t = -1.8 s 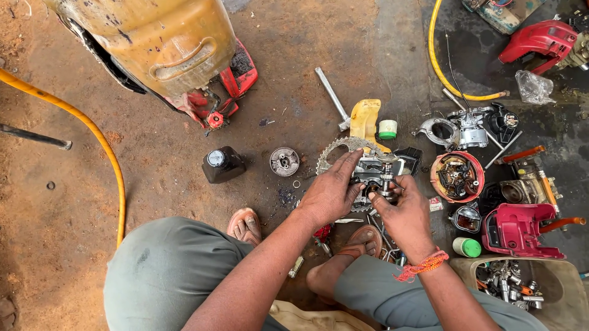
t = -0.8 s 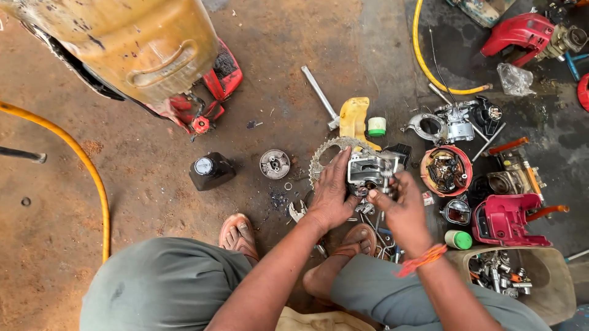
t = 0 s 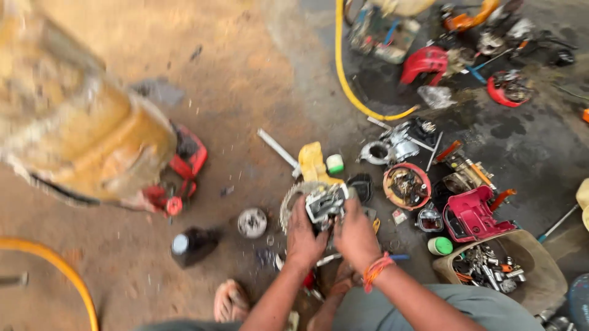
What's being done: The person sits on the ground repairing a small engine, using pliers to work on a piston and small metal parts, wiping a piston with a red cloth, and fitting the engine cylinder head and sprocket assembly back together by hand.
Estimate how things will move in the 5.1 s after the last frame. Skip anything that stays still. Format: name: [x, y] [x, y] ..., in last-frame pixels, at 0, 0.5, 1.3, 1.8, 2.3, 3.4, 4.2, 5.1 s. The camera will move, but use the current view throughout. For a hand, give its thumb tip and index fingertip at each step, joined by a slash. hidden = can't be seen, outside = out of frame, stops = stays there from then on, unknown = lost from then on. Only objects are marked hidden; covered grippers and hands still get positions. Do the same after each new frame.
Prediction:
small metal engine block: [329, 207] [321, 204] [324, 206] [315, 208] [330, 212] stops
left hand: [325, 227]/[302, 193] [319, 228]/[302, 192] [319, 230]/[303, 191] [313, 232]/[297, 194] [280, 201]/[271, 187] [249, 212]/[252, 192] [270, 250]/[262, 218] [250, 248]/[275, 250]
right hand: [336, 218]/[348, 196] [329, 219]/[336, 204] [329, 225]/[336, 205] [331, 227]/[342, 215] [353, 207]/[361, 181] [348, 303]/[341, 295] [289, 303]/[288, 293] [298, 324]/[282, 304]

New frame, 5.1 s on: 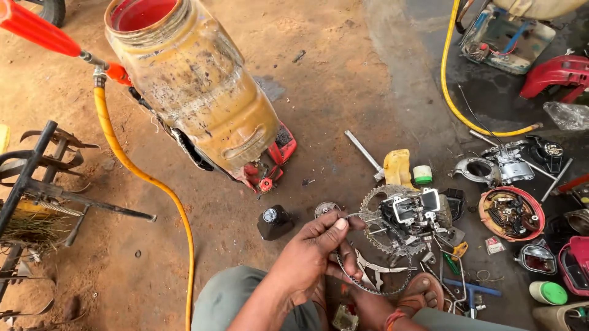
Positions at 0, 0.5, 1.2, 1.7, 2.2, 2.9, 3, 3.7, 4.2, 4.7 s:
black toothed timing belt: [373, 276] [389, 251] [382, 221] [368, 245] [362, 215] hidden hidden hidden [382, 232] [341, 204]
red cloth rag: hidden [464, 235] [381, 250] [373, 278] [389, 279] [400, 273] [396, 270] [397, 271] [411, 264] [530, 248]
left hand: [343, 219]/[362, 227] [352, 222]/[376, 225] [383, 238]/[391, 222] [362, 214]/[373, 225] [365, 210]/[378, 216] [394, 227]/[412, 225] [391, 226]/[407, 229] [386, 223]/[403, 226] [368, 210]/[388, 216] [344, 202]/[360, 200]
right hand: [356, 312]/[344, 289] [473, 216]/[457, 222] [383, 257]/[388, 236] [376, 272]/[386, 265] [390, 270]/[397, 257] [398, 254]/[405, 246] [395, 259]/[404, 251] [393, 256]/[402, 250] [408, 253]/[409, 242] [536, 232]/[541, 221]

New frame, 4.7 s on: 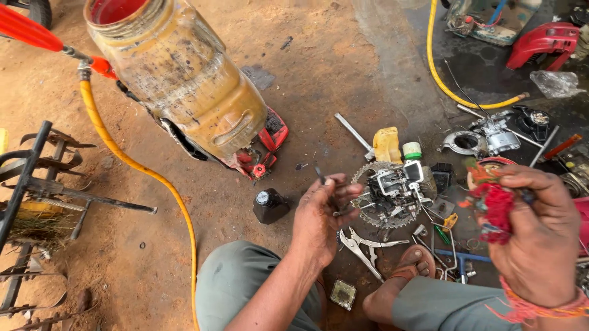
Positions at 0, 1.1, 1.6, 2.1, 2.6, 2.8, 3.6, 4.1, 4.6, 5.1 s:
small metal engine block: [401, 188] [401, 188] [401, 188] [401, 188] [401, 188] [401, 188] [401, 188] [401, 188] [397, 174] [398, 177]
black toothed timing belt: [324, 184] hidden hidden [354, 200] [397, 193] [399, 188] [393, 178] [399, 154] [392, 151] [390, 155]
red cloth rag: [492, 204] [360, 205] [347, 216] [352, 274] [340, 255] stops
left hand: [326, 182]/[342, 178] [341, 189]/[383, 177] [360, 197]/[384, 170] [327, 182]/[359, 217] [356, 198]/[365, 198] [361, 200]/[369, 195] [368, 188]/[371, 181] [380, 161]/[379, 150] [383, 173]/[383, 163] [378, 183]/[388, 173]
right hand: [503, 191]/[507, 180] [391, 240]/[382, 218] [367, 277]/[350, 267] [365, 290]/[358, 274] [431, 202]/[420, 189] [433, 201]/[424, 183] [421, 195]/[420, 178] [419, 163]/[420, 153] [412, 159]/[410, 154] [410, 159]/[408, 151]

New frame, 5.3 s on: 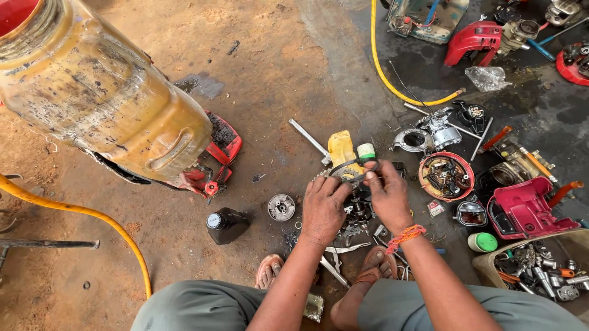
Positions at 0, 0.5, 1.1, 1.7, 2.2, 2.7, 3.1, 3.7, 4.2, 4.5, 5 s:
black toothed timing belt: [352, 171] [356, 169] [353, 177] [349, 182] [349, 192] [353, 191] [353, 190] [353, 185] [356, 189] [361, 192] [366, 194]
left hand: [339, 200]/[349, 189] [338, 205]/[349, 192] [336, 203]/[348, 193] [335, 205]/[348, 189] [332, 202]/[330, 195] [341, 207]/[341, 200] [343, 206]/[344, 195] [339, 198]/[335, 192] [340, 198]/[337, 191] [339, 202]/[339, 192] [342, 209]/[344, 198]
right hand: [369, 173]/[367, 165] [378, 171]/[374, 162] [367, 174]/[359, 162] [369, 177]/[360, 165] [366, 179]/[364, 169] [362, 179]/[364, 173] [360, 182]/[362, 176] [358, 183]/[359, 176] [361, 184]/[363, 178] [361, 184]/[360, 177] [359, 182]/[357, 173]

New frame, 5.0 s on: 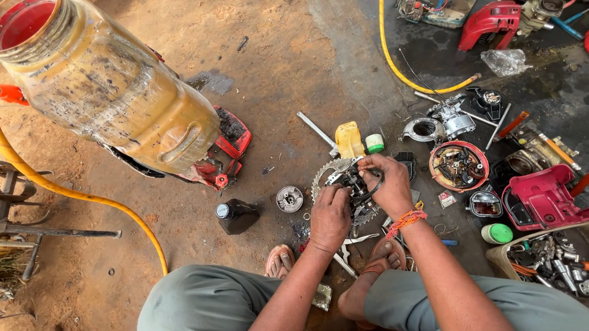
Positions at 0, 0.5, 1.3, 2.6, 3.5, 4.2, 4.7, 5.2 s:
left hand: [346, 200]/[348, 189] [345, 202]/[347, 187] [344, 198]/[344, 186] [324, 184]/[325, 174] [326, 183]/[329, 177] [329, 173]/[330, 178] [330, 168]/[330, 174] [353, 159]/[349, 162]
right hand: [363, 173]/[361, 164] [358, 174]/[359, 169] [363, 176]/[363, 168] [354, 183]/[366, 159] [349, 189]/[361, 179] [346, 192]/[357, 181] [374, 171]/[383, 156] [377, 217]/[374, 223]

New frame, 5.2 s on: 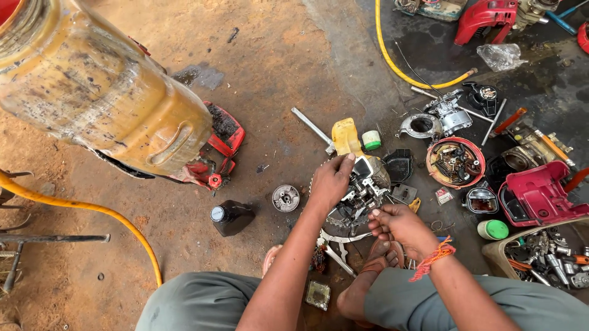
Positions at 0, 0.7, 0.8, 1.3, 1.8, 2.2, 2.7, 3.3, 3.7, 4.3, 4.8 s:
left hand: [352, 155]/[348, 158] [329, 156]/[336, 154] [328, 156]/[337, 154] [324, 157]/[337, 157] [339, 157]/[343, 159] [343, 157]/[345, 159] [335, 160]/[345, 159] [321, 156]/[344, 160] [322, 158]/[346, 162] stops
right hand: [375, 214]/[372, 220] [382, 195]/[376, 194] [383, 194]/[377, 192] [382, 196]/[376, 199] [386, 199]/[386, 204] [382, 203]/[382, 206] [384, 200]/[382, 204] [383, 199]/[378, 202] [376, 177]/[384, 168] [351, 180]/[355, 176] [347, 177]/[349, 175]

